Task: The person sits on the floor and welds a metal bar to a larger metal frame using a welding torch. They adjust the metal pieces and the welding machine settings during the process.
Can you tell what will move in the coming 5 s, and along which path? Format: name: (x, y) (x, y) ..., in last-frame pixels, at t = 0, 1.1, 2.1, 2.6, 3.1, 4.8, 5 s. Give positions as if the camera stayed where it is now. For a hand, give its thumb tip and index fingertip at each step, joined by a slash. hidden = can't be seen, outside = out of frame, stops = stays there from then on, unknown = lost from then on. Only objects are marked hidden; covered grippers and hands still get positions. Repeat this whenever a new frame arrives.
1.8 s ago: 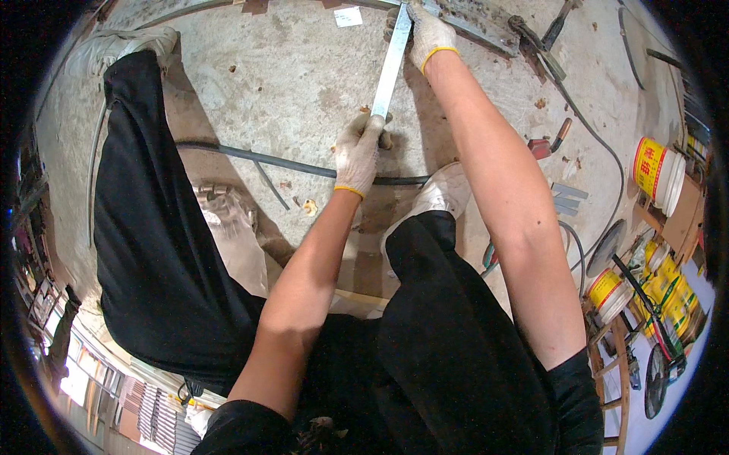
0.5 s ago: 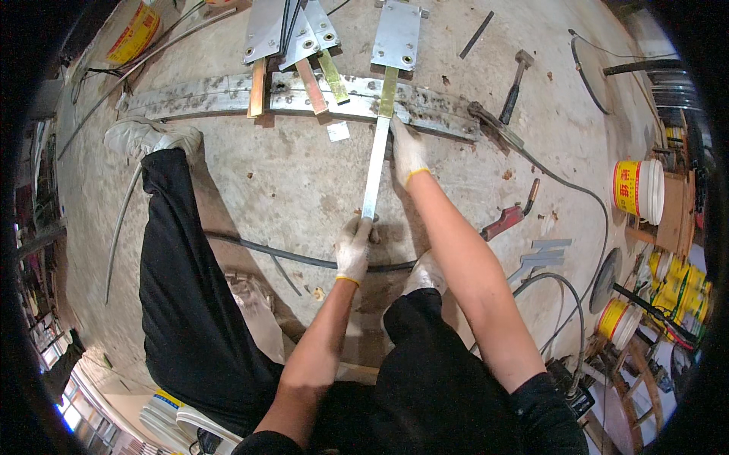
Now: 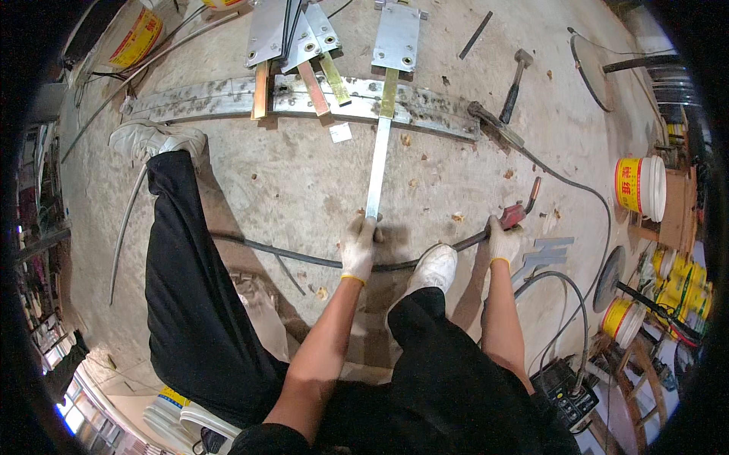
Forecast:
long silver flat bar: (377, 169) (391, 164) (393, 176) (391, 175) (391, 170) (395, 182) (396, 182)
red-handled welding torch: (516, 213) (543, 205) (490, 184) (521, 152) (570, 125) (452, 167) (453, 166)
left hand: (371, 219)/(378, 223) (384, 212)/(376, 204) (385, 225)/(391, 227) (384, 226)/(389, 228) (385, 219)/(386, 219) (389, 231)/(389, 228) (390, 228)/(390, 229)
right hand: (493, 218)/(509, 227) (549, 208)/(520, 191) (494, 186)/(488, 192) (529, 153)/(511, 167) (573, 122)/(543, 119) (458, 172)/(469, 177) (458, 173)/(470, 175)

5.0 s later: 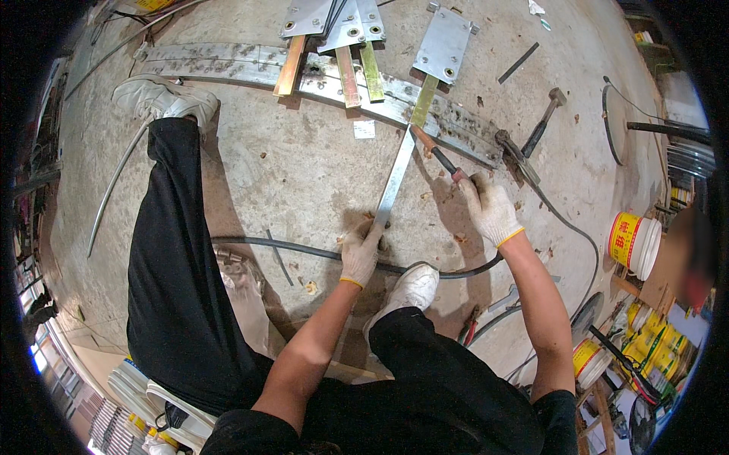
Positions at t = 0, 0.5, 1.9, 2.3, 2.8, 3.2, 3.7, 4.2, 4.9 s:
left hand: (381, 224)/(380, 225) (373, 239)/(380, 223) (379, 224)/(380, 226) stops
right hand: (462, 183)/(472, 187) (461, 182)/(470, 185) (457, 178)/(460, 176) (463, 182)/(469, 188) stops

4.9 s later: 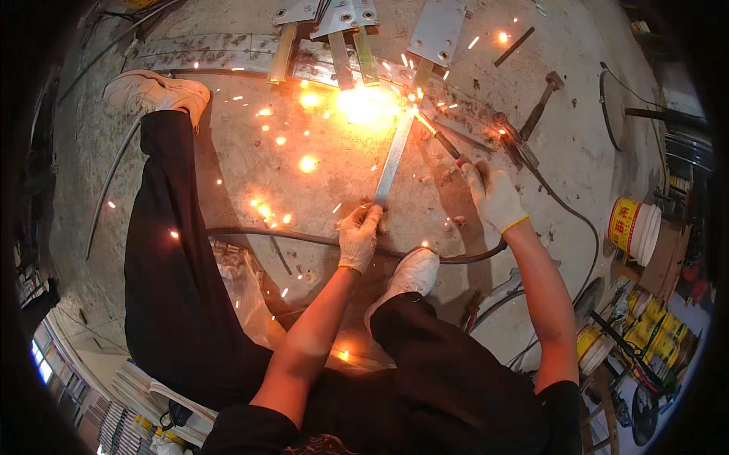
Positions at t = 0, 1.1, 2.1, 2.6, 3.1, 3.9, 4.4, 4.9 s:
right hand: (467, 169)/(470, 171) (470, 167)/(476, 173) (465, 171)/(472, 172) (468, 166)/(476, 176) (470, 167)/(474, 172) (460, 165)/(469, 169) (455, 162)/(469, 171) (454, 161)/(470, 174)

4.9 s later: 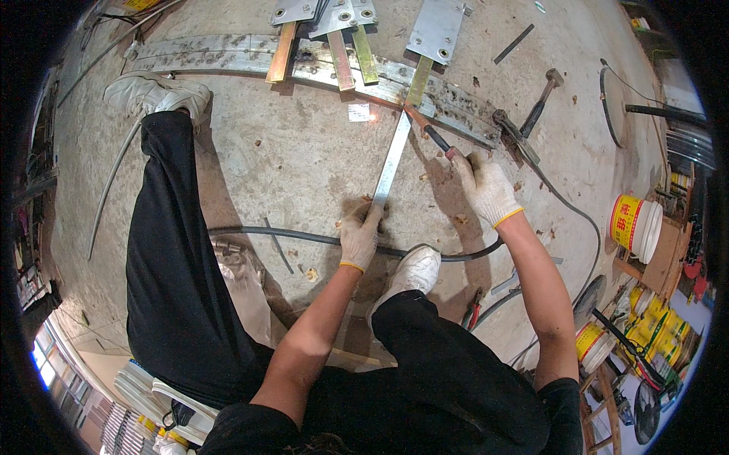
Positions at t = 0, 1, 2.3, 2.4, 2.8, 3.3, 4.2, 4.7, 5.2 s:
right hand: (454, 159)/(470, 172) (464, 162)/(471, 169) (454, 163)/(465, 172) (453, 162)/(466, 173) (452, 159)/(469, 175) (452, 159)/(470, 174) (451, 161)/(456, 159) (452, 163)/(466, 173) (459, 164)/(469, 171)

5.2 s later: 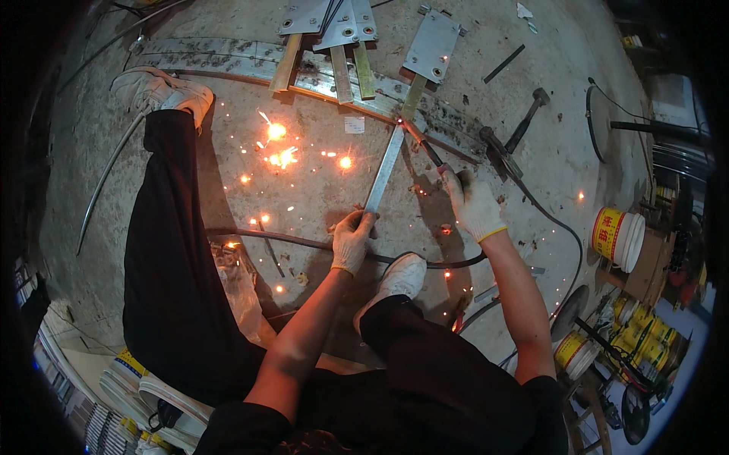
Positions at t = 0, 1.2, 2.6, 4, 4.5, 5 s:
red-handled welding torch: (444, 169) (444, 170) (532, 234) (537, 227) stops
left hand: (371, 214)/(376, 216) (374, 216)/(379, 219) (371, 213)/(372, 215) (373, 217)/(369, 223) (379, 223)/(367, 216) (387, 219)/(391, 225)
right hand: (447, 176)/(456, 183) (447, 177)/(453, 186) (523, 226)/(526, 236) (420, 55)/(426, 67) (439, 48)/(452, 53) (439, 40)/(452, 40)

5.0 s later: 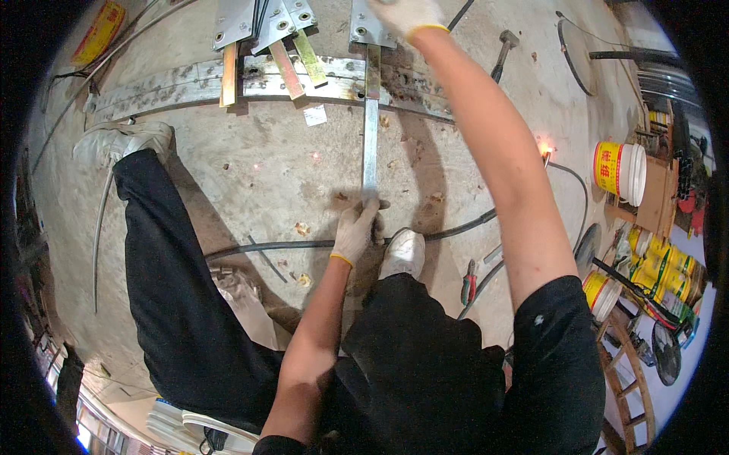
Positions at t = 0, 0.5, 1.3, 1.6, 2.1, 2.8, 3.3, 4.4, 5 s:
long silver flat bar: (370, 150) (355, 151) (333, 169) stops
red-handled welding torch: (534, 180) (534, 179) (564, 155) (569, 192) (455, 208) (417, 154) (406, 144) (401, 141) (400, 141)
left hand: (374, 203)/(381, 208) (357, 202)/(357, 208) (321, 182)/(306, 172) (443, 197)/(434, 172) (454, 179)/(458, 181) (413, 161)/(395, 152) (402, 165)/(403, 141) (404, 157)/(401, 139) (400, 147)/(392, 157)
right hand: (384, 6)/(399, 3) (525, 172)/(533, 179) (544, 160)/(540, 151) (541, 199)/(535, 182) (463, 212)/(456, 184) (421, 163)/(427, 151) (417, 153)/(422, 145) (411, 147)/(421, 144) (406, 155)/(412, 134)

